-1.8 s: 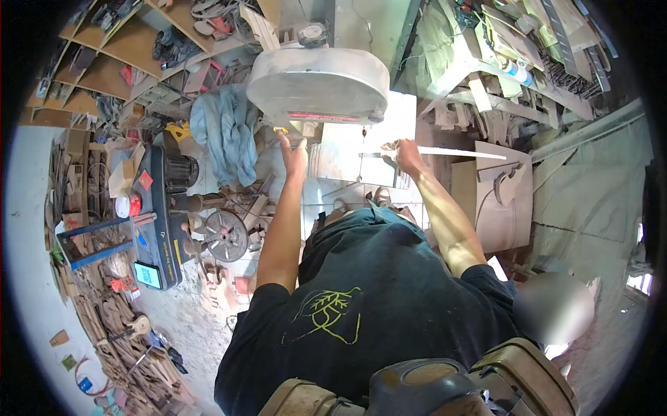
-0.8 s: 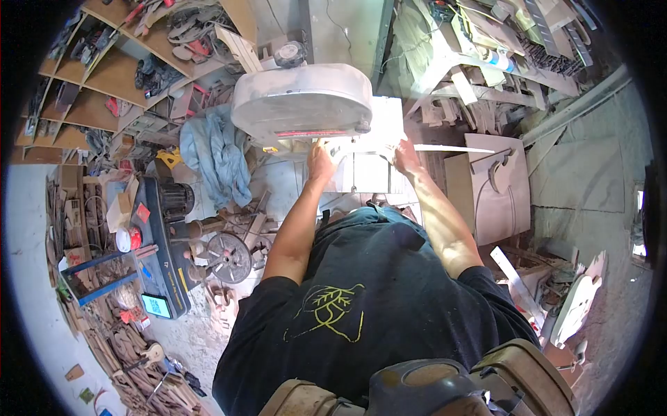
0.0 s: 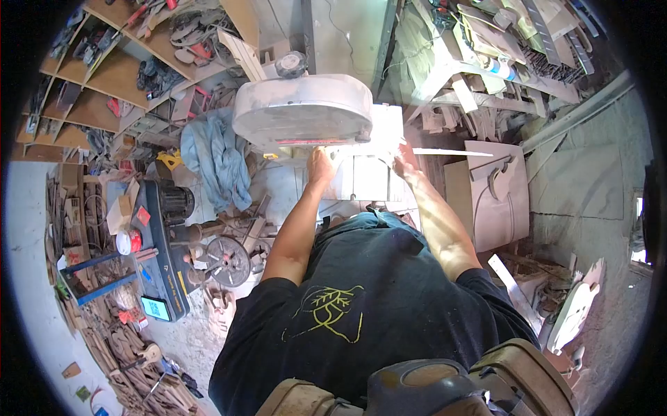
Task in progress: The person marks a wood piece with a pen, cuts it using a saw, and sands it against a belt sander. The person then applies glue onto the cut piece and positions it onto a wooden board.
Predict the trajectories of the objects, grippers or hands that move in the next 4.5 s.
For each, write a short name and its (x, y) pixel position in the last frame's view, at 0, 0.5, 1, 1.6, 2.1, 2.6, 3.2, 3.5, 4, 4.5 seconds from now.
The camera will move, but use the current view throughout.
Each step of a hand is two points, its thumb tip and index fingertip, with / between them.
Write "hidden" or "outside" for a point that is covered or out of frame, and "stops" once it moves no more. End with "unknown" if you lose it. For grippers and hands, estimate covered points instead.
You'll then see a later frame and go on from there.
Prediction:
long thin wood strip: (419, 151) (422, 148) (430, 156) (421, 167) (412, 177) stops
small pale wood block: hidden hidden hidden (326, 177) (366, 207) (432, 259) (425, 286) (421, 294) (418, 295) (423, 322)
left hand: (344, 155)/(335, 151) (341, 151)/(333, 144) (338, 146)/(330, 134) (321, 183)/(324, 184) (360, 201)/(370, 206) (294, 190)/(298, 191) (259, 157)/(256, 156) (260, 144)/(258, 141) (270, 151)/(272, 155) (280, 164)/(273, 163)
right hand: (383, 151)/(387, 149) (381, 145)/(383, 138) (385, 140)/(383, 137) (385, 122)/(386, 122) (376, 207)/(373, 198) (437, 248)/(429, 254) (436, 288)/(431, 286) (427, 301)/(429, 291) (422, 303)/(430, 293) (427, 329)/(432, 316)

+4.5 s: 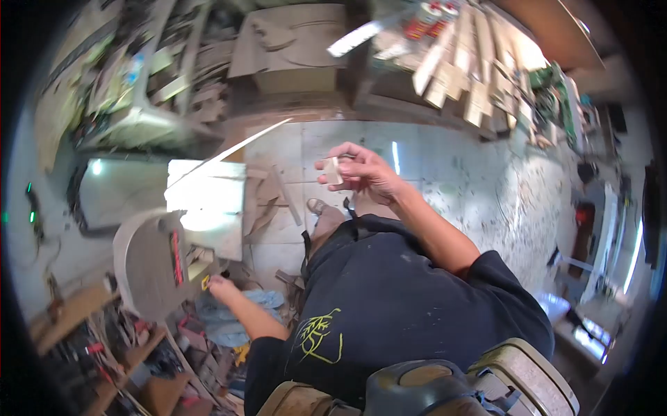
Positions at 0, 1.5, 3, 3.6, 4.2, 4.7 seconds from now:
small pale wood block: (332, 171) (426, 152) (539, 166) (556, 174) (571, 214) (580, 233)
left hand: (215, 275)/(216, 281) (215, 282)/(212, 280) (457, 134)/(450, 136) (553, 174)/(549, 172) (573, 209)/(569, 212) (580, 232)/(574, 234)
right hand: (341, 166)/(330, 155) (432, 147)/(424, 143) (539, 174)/(538, 160) (557, 178)/(561, 172) (573, 214)/(572, 211) (581, 238)/(581, 233)

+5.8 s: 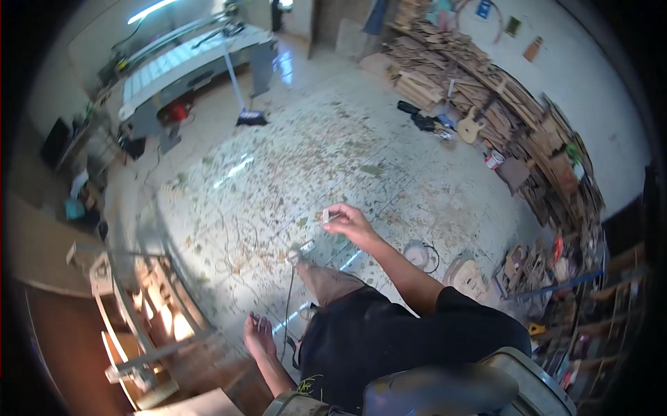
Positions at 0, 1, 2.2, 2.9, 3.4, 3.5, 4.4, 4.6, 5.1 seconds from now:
small pale wood block: (326, 216) (316, 275) outside outside outside outside outside outside outside
left hand: (247, 319)/(250, 312) (294, 283)/(307, 285) outside outside outside outside outside outside outside
right hand: (327, 225)/(326, 213) (323, 285)/(312, 269) outside outside outside outside outside outside outside

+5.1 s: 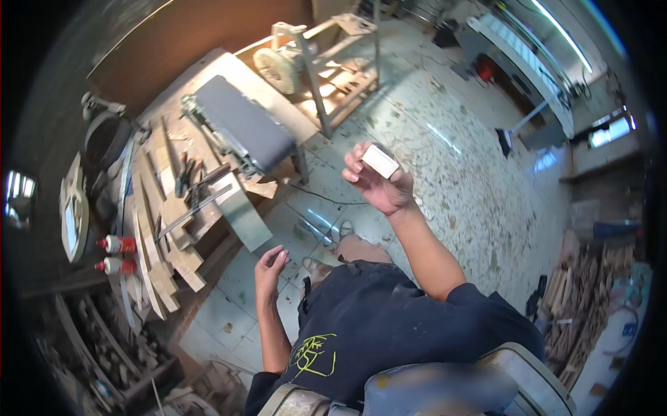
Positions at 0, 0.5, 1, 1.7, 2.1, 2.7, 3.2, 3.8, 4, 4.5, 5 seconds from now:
small pale wood block: (379, 161) (407, 143) (248, 122) (240, 128) (247, 134) (426, 123) (490, 165) (462, 162) (445, 158) (436, 156) (435, 158)
left hand: (284, 253)/(282, 248) (330, 246)/(325, 240) (284, 270)/(279, 266) (253, 276)/(247, 270) (262, 276)/(256, 271) (320, 214)/(316, 210) (491, 164)/(485, 153) (459, 150)/(459, 155) (441, 145)/(442, 145) (431, 151)/(430, 152) (428, 159)/(430, 159)
right hand: (400, 179)/(365, 149) (422, 151)/(399, 132) (255, 127)/(246, 117) (249, 134)/(241, 124) (253, 141)/(248, 129) (448, 127)/(413, 115) (500, 168)/(479, 157) (474, 162)/(450, 153) (451, 161)/(439, 151) (439, 166)/(443, 141) (440, 169)/(445, 141)

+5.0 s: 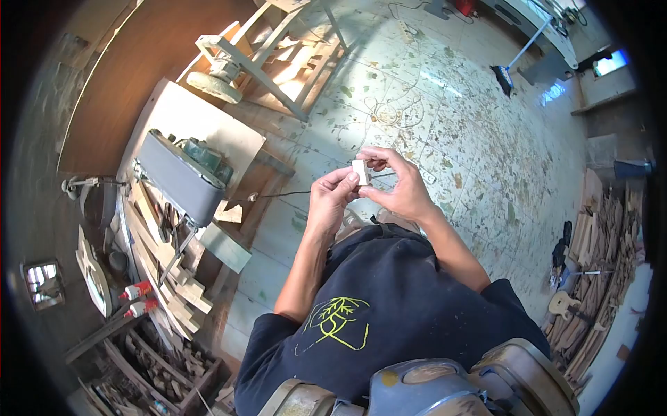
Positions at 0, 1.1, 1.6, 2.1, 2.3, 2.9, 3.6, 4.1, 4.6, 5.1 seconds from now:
small pale wood block: (361, 173) (329, 169) (225, 195) (171, 183) (170, 183) (170, 192) (176, 192) (177, 191) (203, 140) (416, 129)
left hand: (353, 175)/(360, 170) (320, 168)/(333, 163) (244, 218)/(257, 202) (212, 281)/(215, 268) (201, 280)/(204, 267) (171, 208)/(167, 192) (177, 206)/(176, 191) (179, 204)/(179, 188) (169, 202)/(160, 188) (420, 130)/(415, 124)
right hand: (365, 189)/(366, 150) (343, 180)/(327, 154) (239, 196)/(219, 185) (176, 183)/(168, 177) (175, 183)/(168, 176) (178, 191)/(170, 184) (184, 194)/(175, 187) (185, 193)/(176, 186) (222, 130)/(191, 135) (434, 129)/(401, 123)

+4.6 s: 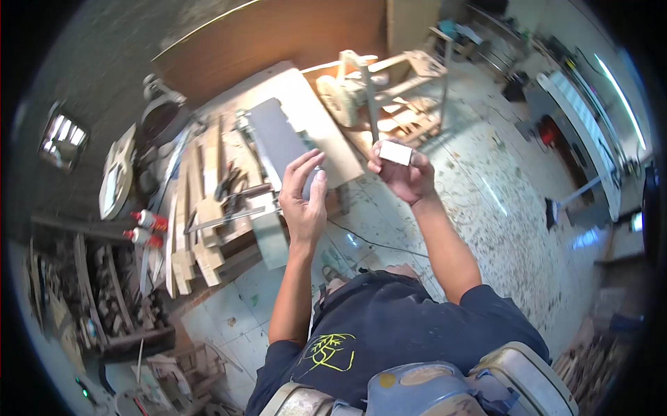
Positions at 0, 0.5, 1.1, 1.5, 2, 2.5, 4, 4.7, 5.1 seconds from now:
small pale wood block: (395, 153) (507, 230) (466, 273) (469, 268) (417, 264) (361, 302) (168, 315) (165, 281) (166, 280)
long wooden board with a wide end: (180, 224) (180, 224) (180, 224) (180, 224) (180, 224) (180, 224) (176, 236) (160, 238) (159, 238)
left hand: (321, 175)/(321, 157) (511, 231)/(507, 226) (468, 254)/(467, 260) (450, 243)/(451, 246) (389, 261)/(402, 270) (350, 305)/(359, 297) (165, 318)/(170, 316) (163, 283)/(168, 281) (164, 284)/(169, 281)
right hand: (419, 158)/(384, 141) (517, 235)/(500, 221) (475, 275)/(461, 270) (479, 271)/(464, 260) (426, 270)/(414, 260) (372, 305)/(358, 301) (182, 288)/(188, 290) (164, 285)/(171, 288) (165, 286)/(172, 289)

